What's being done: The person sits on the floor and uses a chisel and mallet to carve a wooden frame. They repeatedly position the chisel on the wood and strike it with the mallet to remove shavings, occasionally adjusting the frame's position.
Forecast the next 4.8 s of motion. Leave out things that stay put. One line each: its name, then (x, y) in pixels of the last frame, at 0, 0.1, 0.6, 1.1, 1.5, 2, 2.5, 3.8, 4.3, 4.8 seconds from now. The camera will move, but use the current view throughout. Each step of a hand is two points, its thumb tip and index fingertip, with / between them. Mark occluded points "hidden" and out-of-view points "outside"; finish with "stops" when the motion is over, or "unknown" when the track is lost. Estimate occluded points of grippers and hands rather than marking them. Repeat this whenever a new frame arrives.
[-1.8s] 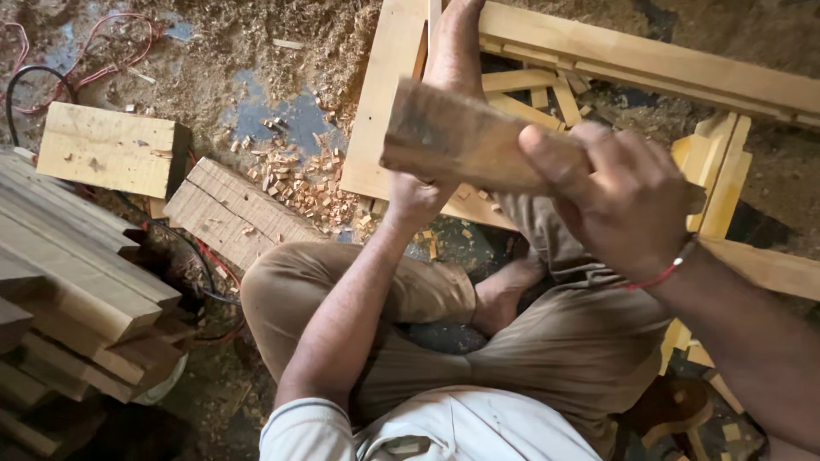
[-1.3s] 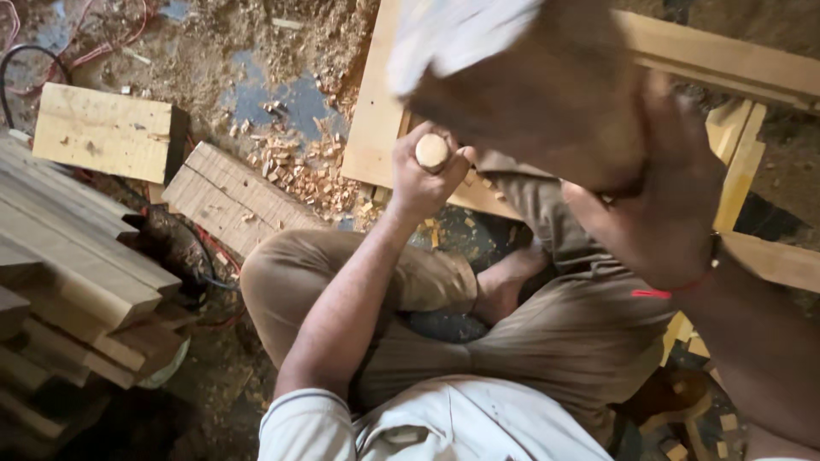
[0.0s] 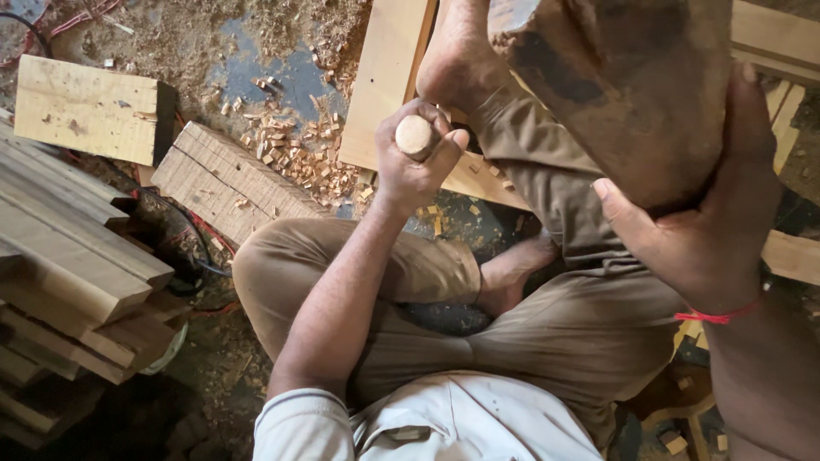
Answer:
dark wooden mallet: (621, 96) (625, 94) (612, 98) (541, 93) (511, 132) (506, 108) (525, 93) (510, 99) (523, 131) (521, 129)
wooden-handled chisel: (415, 136) (416, 134) (423, 136) (429, 139) (432, 148) (435, 158) (435, 150) hidden hidden hidden
left hand: (462, 133)/(441, 137) (463, 135)/(442, 139) (468, 134)/(447, 135) (472, 139)/(462, 129) (476, 150)/(474, 145) (472, 149)/(477, 140) (470, 153)/(469, 140) (472, 144)/(468, 128) (487, 145)/(473, 133) (469, 132)/(463, 121)
right hand: (607, 187)/(726, 85) (605, 185)/(716, 85) (602, 191)/(730, 81) (601, 178)/(681, 84) (576, 169)/(557, 114) (599, 166)/(608, 100) (595, 166)/(648, 103) (598, 166)/(610, 92) (589, 156)/(544, 122) (569, 156)/(542, 104)

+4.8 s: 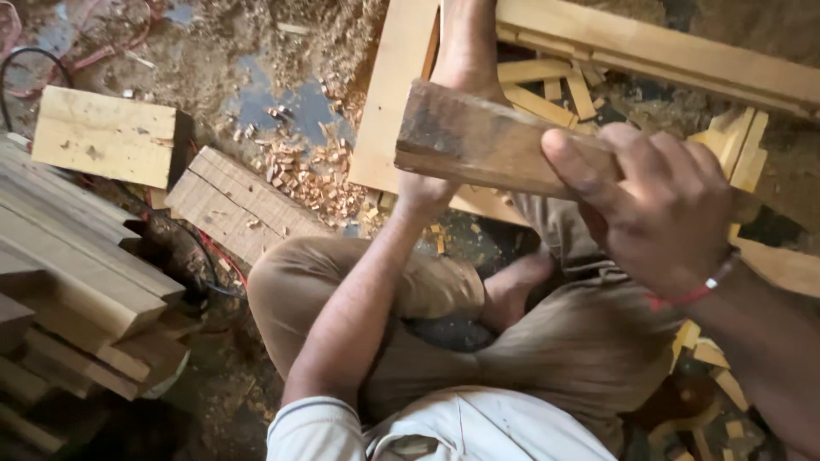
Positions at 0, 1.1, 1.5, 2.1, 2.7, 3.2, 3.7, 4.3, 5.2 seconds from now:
dark wooden mallet: (525, 151) (518, 176) (543, 331) (501, 304) stops
wooden-handled chisel: hidden hidden (372, 137) (455, 168) hidden hidden (550, 188) (584, 238) (578, 209)
thin pale wooden strip: hidden (438, 45) (438, 45) hidden hidden hidden (450, 68) (451, 64) (463, 67)
left hand: (469, 155)/(463, 145) (472, 169)/(466, 154) (419, 134)/(403, 142) (494, 170)/(474, 167) (408, 170)/(455, 148) (488, 174)/(485, 135) (477, 172)/(441, 166) (401, 167)/(398, 169) (469, 187)/(426, 161)
right hand: (565, 177)/(543, 130) (566, 207)/(547, 164) (539, 346)/(535, 299) (521, 221)/(523, 176) (366, 196)/(397, 136) (418, 181)/(389, 112) (540, 234)/(528, 224) (566, 273)/(556, 263) (570, 244)/(553, 237)

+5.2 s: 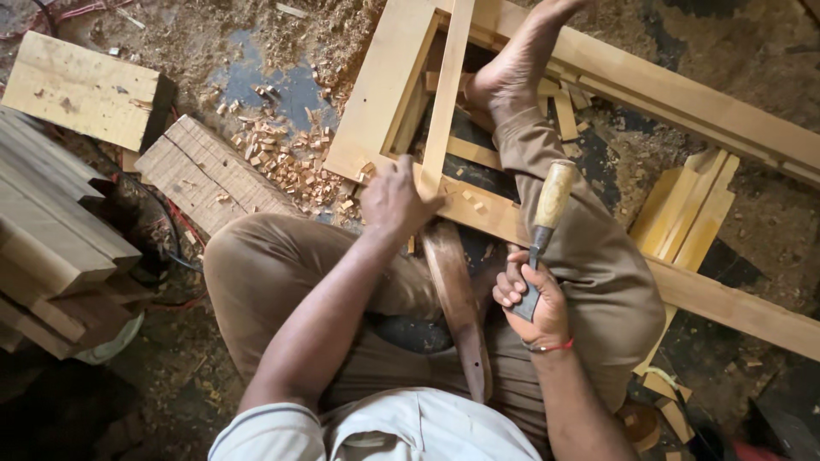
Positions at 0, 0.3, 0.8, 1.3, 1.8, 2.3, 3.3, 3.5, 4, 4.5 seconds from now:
wooden-handled chisel: (542, 236) (542, 240) (534, 239) (535, 247) (535, 250) (492, 159) (499, 195) (485, 187) hidden hidden
thin pale wooden strip: (450, 83) (451, 76) (445, 73) (445, 81) (437, 106) (398, 142) stops
left hand: (442, 201)/(404, 169) (441, 182)/(429, 176) (440, 179)/(428, 166) (443, 182)/(431, 165) (442, 174)/(428, 158) (485, 176)/(491, 136) (487, 205)/(491, 176) (490, 208)/(498, 180) (488, 207)/(504, 177) (488, 220)/(501, 170)
right hand: (531, 269)/(516, 260) (530, 271)/(515, 261) (523, 274)/(508, 264) (520, 277)/(509, 268) (520, 286)/(506, 276) (479, 222)/(485, 216) (510, 202)/(517, 199) (541, 155)/(538, 151) (389, 156)/(407, 122) (382, 167)/(405, 127)

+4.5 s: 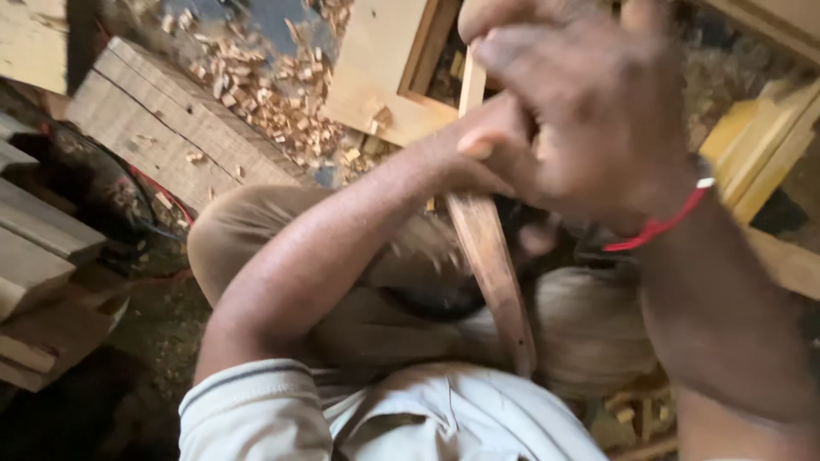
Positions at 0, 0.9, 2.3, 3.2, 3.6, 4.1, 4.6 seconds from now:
wooden-handled chisel: hidden (553, 139) hidden hidden (552, 61) (629, 132) (609, 136)
thin pale wooden strip: (473, 79) (473, 79) (473, 79) (473, 79) (473, 79) outside outside
left hand: (578, 166)/(602, 87) (564, 183)/(599, 122) (562, 163)/(603, 99) (529, 154)/(553, 113) (521, 74)/outside (434, 39)/outside (390, 29)/outside
right hand: (486, 147)/(498, 46) (430, 147)/(455, 30) (487, 175)/(500, 56) (499, 125)/(469, 26) (527, 129)/(522, 96) (578, 176)/(582, 141) (562, 175)/(560, 137)

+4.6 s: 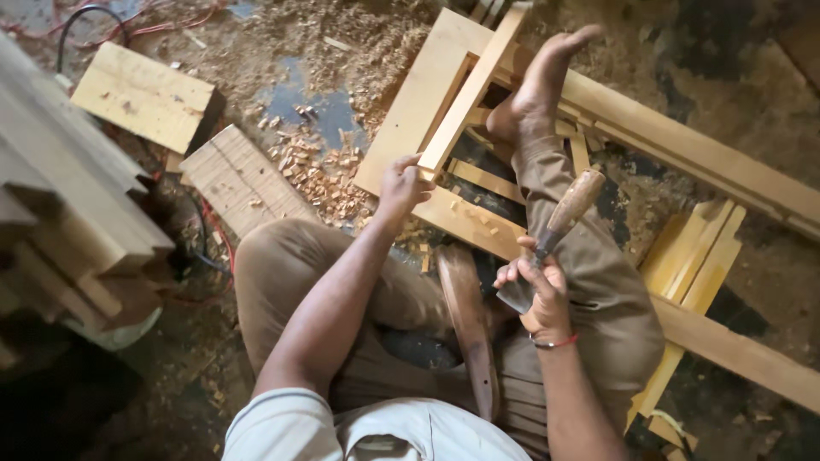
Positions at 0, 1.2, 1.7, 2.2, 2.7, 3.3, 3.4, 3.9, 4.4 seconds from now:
wooden-handled chisel: (552, 238) (669, 249) (722, 284) (752, 308) (746, 302) (574, 245) (577, 244) (577, 270) (545, 265)
thin pale wooden strip: (471, 92) (654, 208) (688, 213) (680, 206) stops
thin pale wooden strip: (484, 118) (484, 118) (484, 118) (504, 111) (487, 148) (422, 139) (424, 133) (422, 119) (414, 122)
left hand: (415, 168)/(425, 153) (525, 305)/(542, 271) (466, 176)/(464, 154) (467, 139)/(472, 125) (418, 184)/(409, 172) (428, 185)/(416, 177) (430, 182)/(416, 169) (439, 173)/(422, 159) (443, 157)/(424, 158)
right hand: (521, 262)/(520, 238) (613, 258)/(624, 250) (675, 288)/(689, 296) (697, 314)/(702, 320) (692, 306)/(703, 307) (542, 271)/(554, 267) (545, 264)/(554, 261) (538, 299)/(550, 290) (508, 289)/(510, 288)

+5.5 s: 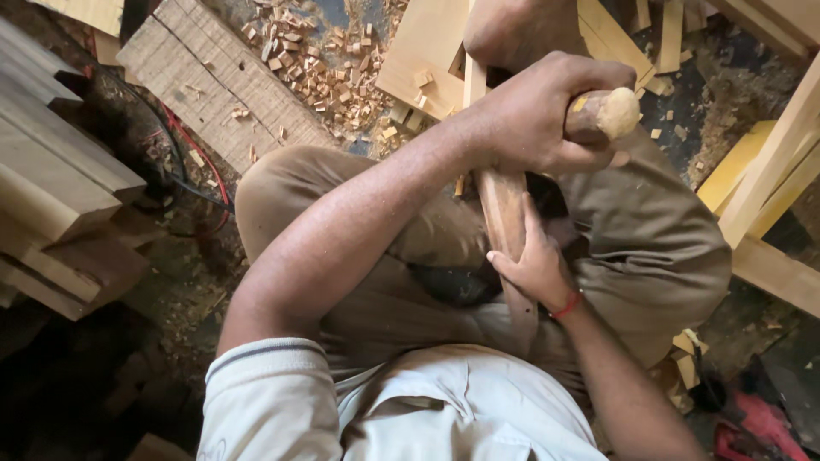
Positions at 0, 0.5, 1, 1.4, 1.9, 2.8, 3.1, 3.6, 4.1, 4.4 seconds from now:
dark wooden mallet: (510, 246) (571, 295) (799, 276) outside (652, 132) (801, 146) (818, 145) outside outside (670, 96)
wooden-handled chisel: (593, 117) (591, 137) (588, 107) (580, 117) (579, 118) (577, 120) (577, 123) (578, 127) (575, 103) hidden
left hand: (618, 160)/(606, 118) (596, 166)/(615, 134) (592, 150)/(611, 107) (590, 154)/(592, 125) (575, 159)/(599, 122) (586, 154)/(589, 125) (586, 159)/(591, 130) (584, 160)/(583, 131) (581, 142)/(591, 114) (579, 143)/(608, 88)
right hand: (494, 256)/(533, 196) (558, 316)/(590, 239) (692, 277)/outside (688, 247)/(800, 200) (663, 242)/(753, 198) (689, 259)/outside (699, 257)/outside (712, 251)/outside (730, 253)/(803, 225) (679, 210)/(774, 151)

